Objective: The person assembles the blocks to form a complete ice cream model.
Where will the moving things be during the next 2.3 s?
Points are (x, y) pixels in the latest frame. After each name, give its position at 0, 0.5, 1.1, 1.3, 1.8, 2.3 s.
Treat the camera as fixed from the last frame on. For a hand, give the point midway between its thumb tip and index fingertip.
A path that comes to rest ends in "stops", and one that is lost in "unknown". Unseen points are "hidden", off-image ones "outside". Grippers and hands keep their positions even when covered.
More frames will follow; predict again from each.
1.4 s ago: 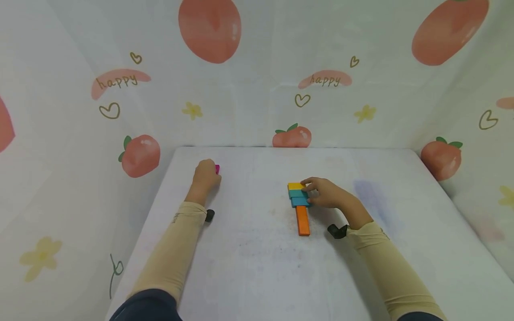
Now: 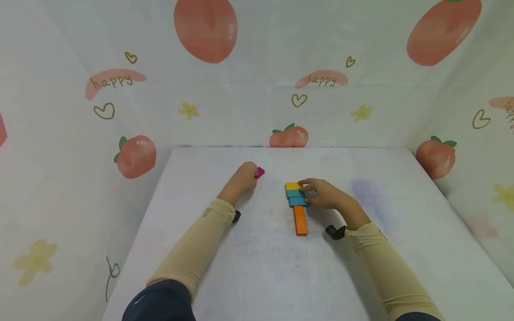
small magenta block: (259, 172) (273, 174) (285, 176) (287, 177) (292, 178) (295, 178)
left hand: (251, 179) (267, 181) (279, 183) (281, 184) (286, 183) (288, 183)

